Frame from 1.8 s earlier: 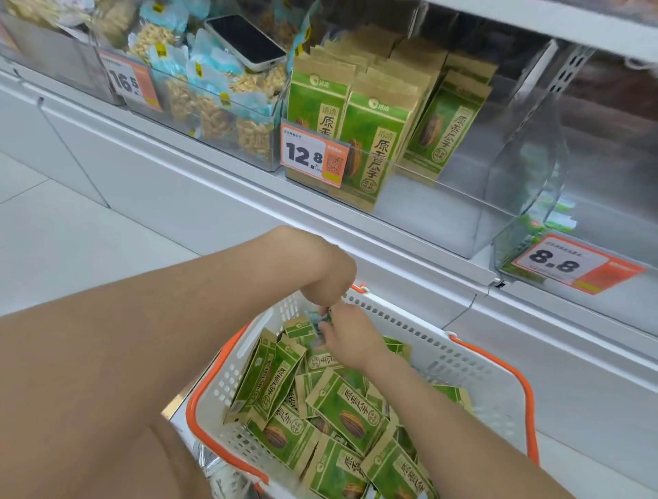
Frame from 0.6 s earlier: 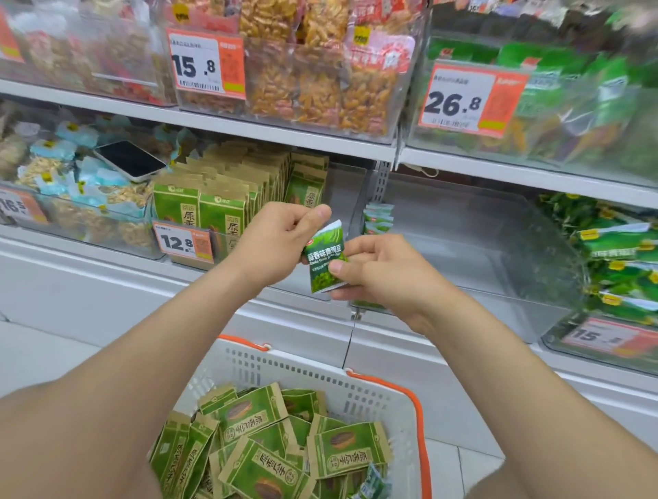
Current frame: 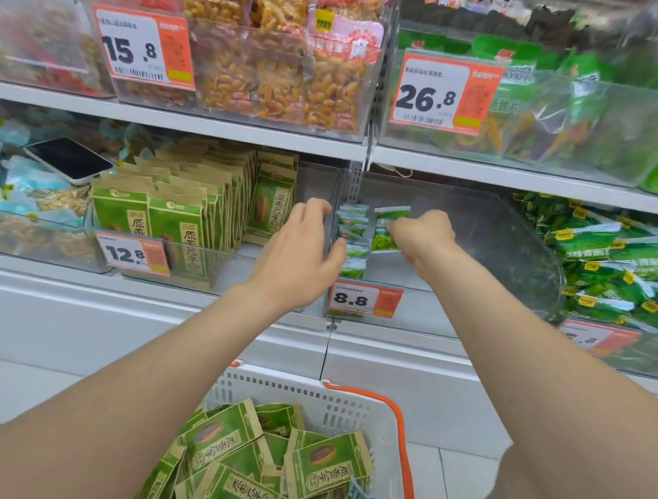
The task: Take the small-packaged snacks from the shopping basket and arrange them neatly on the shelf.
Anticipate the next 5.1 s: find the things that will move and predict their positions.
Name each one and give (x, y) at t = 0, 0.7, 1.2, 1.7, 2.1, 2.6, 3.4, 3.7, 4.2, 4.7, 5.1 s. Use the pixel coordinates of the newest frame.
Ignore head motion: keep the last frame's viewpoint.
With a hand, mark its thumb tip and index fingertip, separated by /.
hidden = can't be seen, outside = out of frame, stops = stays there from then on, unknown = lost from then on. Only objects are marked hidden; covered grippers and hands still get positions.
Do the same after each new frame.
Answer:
small green pea snack packet: (389, 228) (375, 223) stops
green and tan sunflower seed packet: (234, 488) (234, 488) (234, 488) (234, 488) (234, 488) outside (291, 376) (295, 313) (275, 260) (271, 210) (262, 205)
left hand: (344, 238)/(330, 212) (336, 234)/(333, 191) (341, 236)/(330, 200) (319, 313)/(309, 311) (272, 459)/(262, 466) outside/(266, 469) (302, 331)/(277, 301) (275, 284)/(284, 301) (268, 244)/(256, 255) (203, 201)/(202, 181) (212, 233)/(208, 195)
right hand: (394, 225)/(403, 235) (385, 223)/(393, 219) (383, 227)/(382, 235) (358, 233)/(373, 254) (322, 418)/(330, 425) (301, 452)/(302, 461) (278, 385)/(283, 352) (303, 309)/(288, 297) (285, 242)/(281, 249) (281, 208)/(297, 207) (275, 214)/(295, 198)

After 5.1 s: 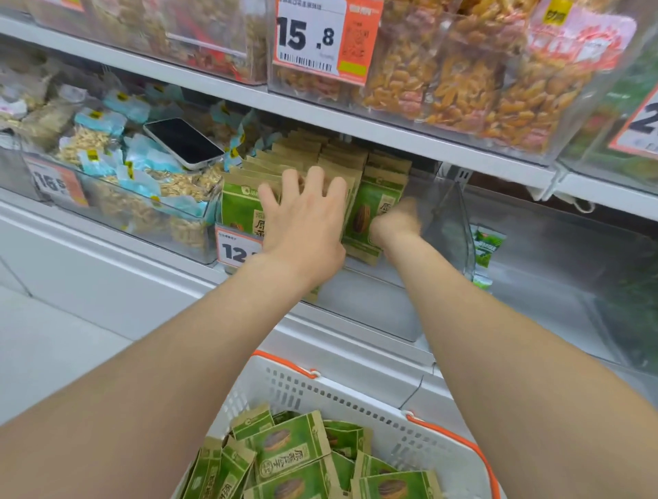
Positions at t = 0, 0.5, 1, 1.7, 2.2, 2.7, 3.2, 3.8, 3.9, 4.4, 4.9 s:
green and tan sunflower seed packet: (372, 214) (374, 208) (379, 296) (379, 296) (379, 296) (379, 296) (379, 296) (379, 296) (379, 296) (348, 286) hidden
green and tan sunflower seed packet: (396, 488) (396, 488) (396, 488) outside (373, 478) (352, 453) (402, 300) (399, 252) (401, 231) (365, 237) (380, 219)
left hand: (331, 243)/(334, 201) (333, 243)/(334, 199) (333, 239)/(344, 199) (367, 484)/(361, 490) (372, 471)/(372, 476) (360, 471)/(359, 423) (432, 314)/(444, 300) (350, 236)/(354, 220) (333, 239)/(343, 218) (329, 240)/(335, 226) (329, 233)/(334, 223)
right hand: (380, 225)/(402, 209) (380, 228)/(425, 204) (371, 236)/(364, 236) outside/(396, 480) outside/(395, 486) (370, 478)/(384, 440) (445, 283)/(438, 279) (415, 240)/(447, 214) (405, 225)/(447, 195) (344, 255)/(365, 248) (378, 220)/(400, 208)

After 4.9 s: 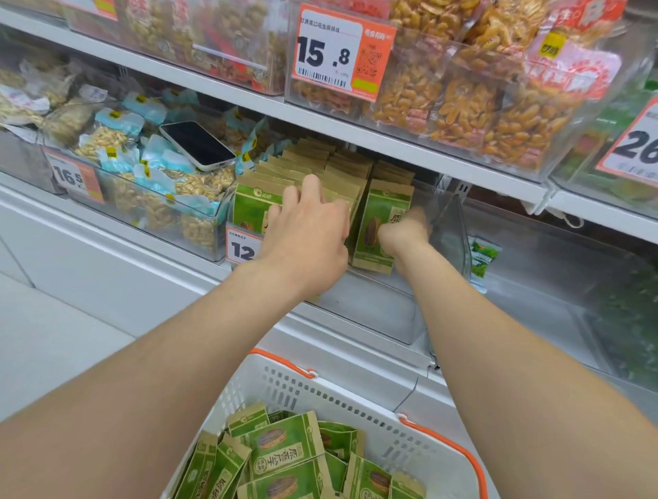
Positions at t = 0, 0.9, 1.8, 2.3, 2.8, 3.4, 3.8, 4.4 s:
green and tan sunflower seed packet: (381, 226) (376, 221) (377, 220) (358, 290) stops
green and tan sunflower seed packet: (282, 442) (282, 442) (282, 442) (282, 442) (282, 442) (273, 450) (274, 447) (296, 385)
left hand: (335, 236)/(340, 227) (336, 236)/(340, 226) (337, 238)/(339, 230) (341, 280)/(336, 276) (328, 436)/(325, 430) (267, 420)/(277, 422) (274, 414)/(303, 395) (295, 413)/(295, 365)
right hand: (381, 227)/(401, 217) (351, 252)/(372, 243) (364, 251)/(408, 223) (373, 259)/(369, 259) (372, 450)/(366, 449) (317, 470)/(289, 415) (312, 455)/(296, 417) (314, 388)/(316, 374)

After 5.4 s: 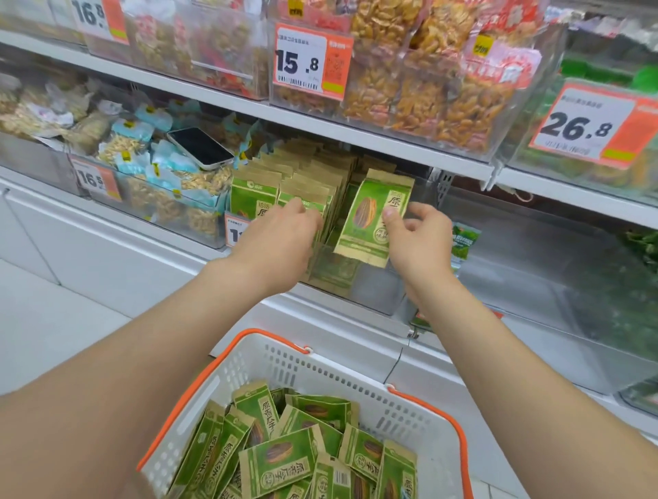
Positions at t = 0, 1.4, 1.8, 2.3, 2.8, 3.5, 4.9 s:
green and tan sunflower seed packet: (335, 270) (343, 254) hidden hidden hidden hidden hidden
green and tan sunflower seed packet: (374, 218) (364, 214) (361, 212) (359, 212) (359, 212) (357, 212) (362, 198)
left hand: (304, 244)/(314, 229) (300, 235)/(312, 239) (301, 232)/(313, 239) (301, 235)/(312, 240) (302, 240)/(309, 241) (306, 242)/(310, 237) (269, 379)/(271, 386)
right hand: (388, 204)/(401, 204) (333, 237)/(360, 218) (338, 218)/(390, 194) (346, 226)/(378, 206) (348, 227)/(372, 207) (363, 221)/(369, 223) (288, 455)/(300, 442)

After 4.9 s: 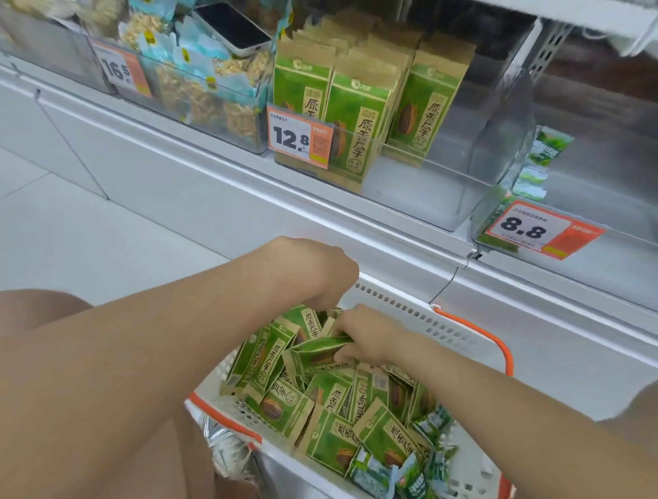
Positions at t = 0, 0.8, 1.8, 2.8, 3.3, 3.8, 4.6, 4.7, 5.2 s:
green and tan sunflower seed packet: (324, 354) (439, 159) (418, 114) stops
small green pea snack packet: (370, 473) (370, 473) (370, 473) (370, 473) (370, 473) (374, 482) (489, 281) (539, 252) (578, 197)
left hand: (319, 289)/(321, 296) (421, 170)/(432, 179) (362, 126)/(376, 122) (390, 307)/(377, 305) (365, 453)/(386, 450) (385, 482)/(384, 471) (484, 265)/(497, 285) (523, 249)/(524, 265) (564, 218)/(547, 210)
right hand: (335, 359)/(346, 349) (461, 150)/(456, 140) (434, 122)/(446, 115) (433, 334)/(443, 342) (459, 436)/(449, 436) (463, 426)/(444, 420) (505, 300)/(525, 289) (535, 264)/(565, 267) (601, 195)/(587, 195)

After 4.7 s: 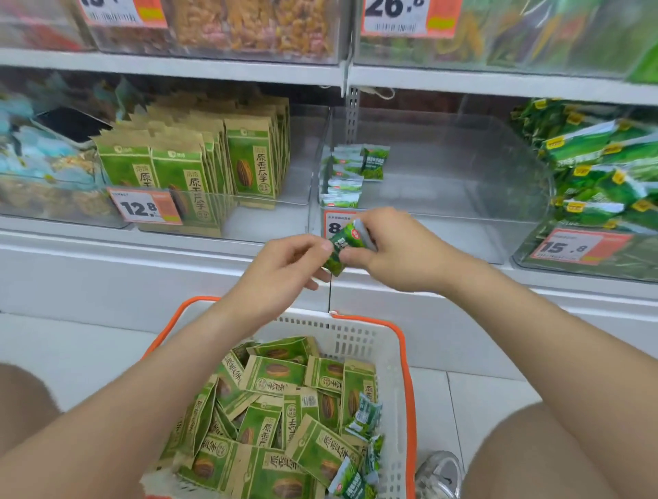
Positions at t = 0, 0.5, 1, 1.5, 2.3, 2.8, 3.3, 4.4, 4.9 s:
small green pea snack packet: (347, 245) (357, 196) (384, 170) (374, 165) stops
small green pea snack packet: (350, 481) (350, 481) (350, 481) (350, 481) (350, 481) (350, 481) (363, 490) (357, 214) (379, 169)
left hand: (325, 247)/(335, 259) (345, 216)/(341, 212) (341, 185)/(325, 135) (334, 188)/(320, 134) (325, 230)/(324, 223) (334, 427)/(325, 436) (343, 471)/(355, 472) (335, 191)/(327, 187) (327, 178)/(331, 148)
right hand: (337, 256)/(360, 252) (356, 194)/(358, 194) (387, 168)/(403, 155) (377, 167)/(394, 158) (351, 217)/(347, 220) (381, 418)/(390, 423) (367, 390)/(377, 398) (347, 211)/(345, 210) (385, 175)/(393, 170)

